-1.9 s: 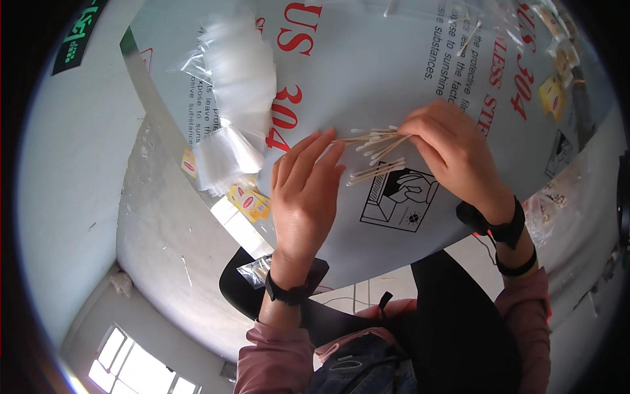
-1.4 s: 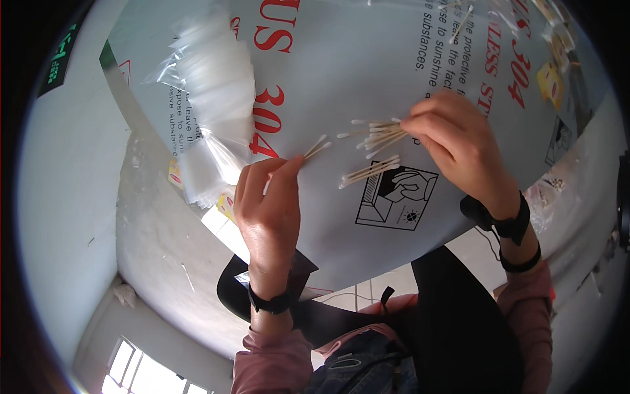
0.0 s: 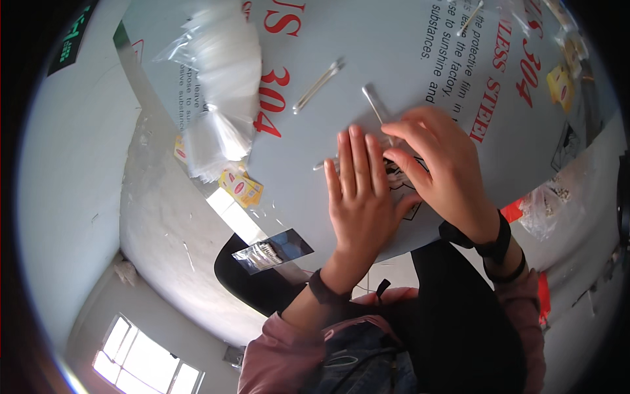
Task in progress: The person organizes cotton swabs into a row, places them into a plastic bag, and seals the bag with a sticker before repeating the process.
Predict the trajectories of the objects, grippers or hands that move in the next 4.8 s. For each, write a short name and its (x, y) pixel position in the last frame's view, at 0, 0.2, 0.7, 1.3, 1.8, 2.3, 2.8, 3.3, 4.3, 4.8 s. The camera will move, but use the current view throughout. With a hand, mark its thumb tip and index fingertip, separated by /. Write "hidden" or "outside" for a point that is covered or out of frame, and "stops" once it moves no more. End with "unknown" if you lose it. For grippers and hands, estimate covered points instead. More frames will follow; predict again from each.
bunch of wooden cotton swabs: (366, 167) (370, 169) (361, 180) (351, 191) (336, 198) (329, 206) (321, 157) (324, 176) (322, 219) (325, 211)
single cotton swab: (375, 106) (364, 109) (349, 136) hidden hidden hidden hidden hidden hidden hidden
left hand: (421, 191)/(367, 137) (416, 188)/(358, 136) (406, 193)/(354, 150) (383, 203)/(332, 167) (273, 221)/(251, 185) (312, 229)/(273, 188) (362, 180)/(311, 132) (375, 195)/(316, 162) (258, 239)/(252, 179) (323, 231)/(284, 212)
right hand: (396, 149)/(396, 128) (392, 127)/(389, 113) (349, 133)/(352, 130) unknown

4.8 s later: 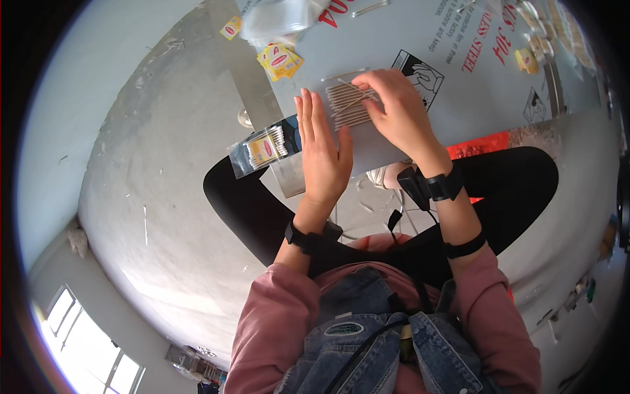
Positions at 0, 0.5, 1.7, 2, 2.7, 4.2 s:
few loose cotton swabs: (358, 95) (357, 89) (422, 41) stops
left hand: (340, 128)/(314, 93) (329, 135)/(305, 99) (327, 136)/(310, 100) (331, 96)/(322, 56) (369, 130)/(346, 86) unknown
right hand: (369, 97)/(364, 85) (371, 94)/(356, 89) (397, 70)/(394, 56) (395, 76)/(385, 61) (395, 101)/(386, 108) (396, 100)/(385, 101)

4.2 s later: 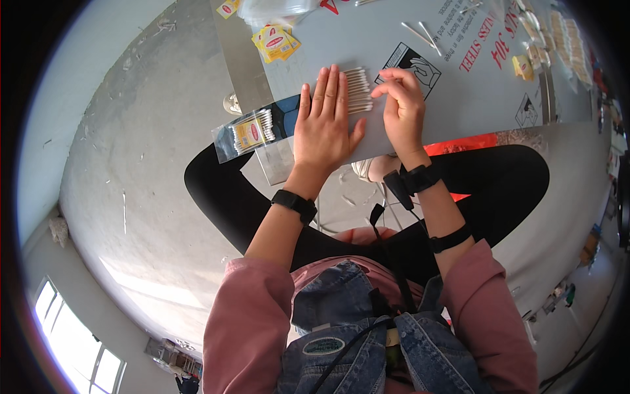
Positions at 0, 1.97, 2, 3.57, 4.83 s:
bunch of wooden cotton swabs: hidden (351, 93) (351, 93) (349, 94) (330, 94)
single cotton swab: hidden hidden hidden (354, 73) (538, 200)
right hand: (389, 92)/(378, 92) (380, 78)/(369, 69) (380, 76)/(369, 68) (371, 69)/(365, 62) (548, 210)/(548, 203)

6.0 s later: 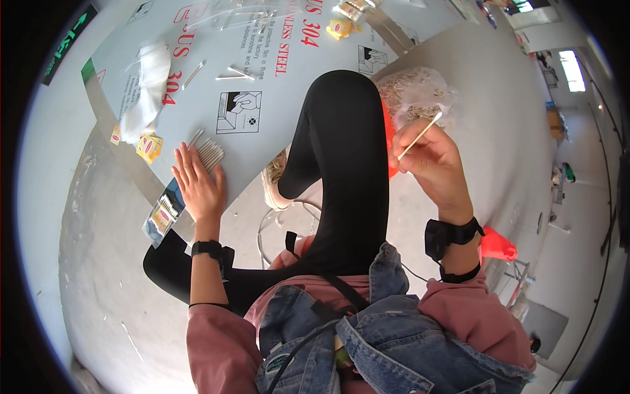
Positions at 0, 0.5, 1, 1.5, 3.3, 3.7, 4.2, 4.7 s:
single cotton swab: (194, 139) (194, 139) (194, 139) (193, 135) (202, 115) stops
right hand: (402, 158)/(402, 142) (410, 139)/(407, 131) (387, 117)/(381, 100) (206, 121)/(201, 121) (237, 133)/(232, 143) (238, 132)/(230, 142) (236, 129)/(227, 138) (234, 132)/(224, 139)

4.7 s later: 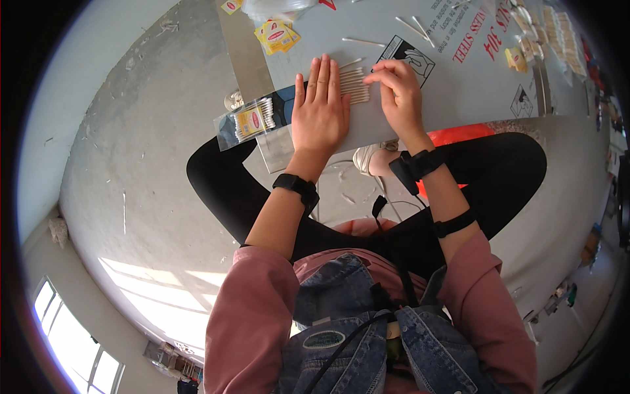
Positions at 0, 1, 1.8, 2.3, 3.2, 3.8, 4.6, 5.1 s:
bunch of wooden cotton swabs: hidden hidden (344, 84) (332, 81) (311, 78) (338, 92) (343, 93) (342, 94)
right hand: (382, 79)/(370, 80) (379, 77)/(364, 67) (368, 78)/(357, 67) (354, 71)/(358, 67) (329, 61)/(339, 64) (368, 82)/(363, 73) (381, 69)/(361, 54) (408, 58)/(392, 62)

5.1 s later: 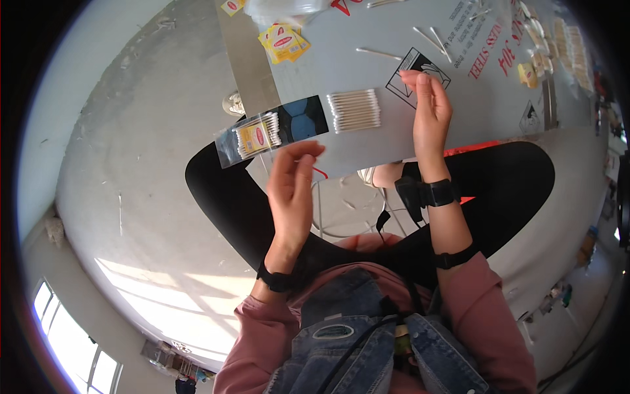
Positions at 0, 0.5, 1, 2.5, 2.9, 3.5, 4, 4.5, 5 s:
left hand: (306, 157)/(311, 141) (352, 156)/(356, 143) (358, 153)/(361, 140) (364, 143)/(324, 93) (332, 125)/(291, 79) (317, 110)/(295, 72) (355, 182)/(355, 178) (354, 172)/(353, 170) (356, 170)/(356, 168)
right hand: (425, 74)/(407, 75) (376, 73)/(367, 67) (358, 75)/(354, 57) (400, 110)/(399, 99) (416, 92)/(406, 78) (397, 83)/(378, 66) (385, 113)/(384, 112) (365, 116)/(367, 114) (372, 81)/(364, 69)

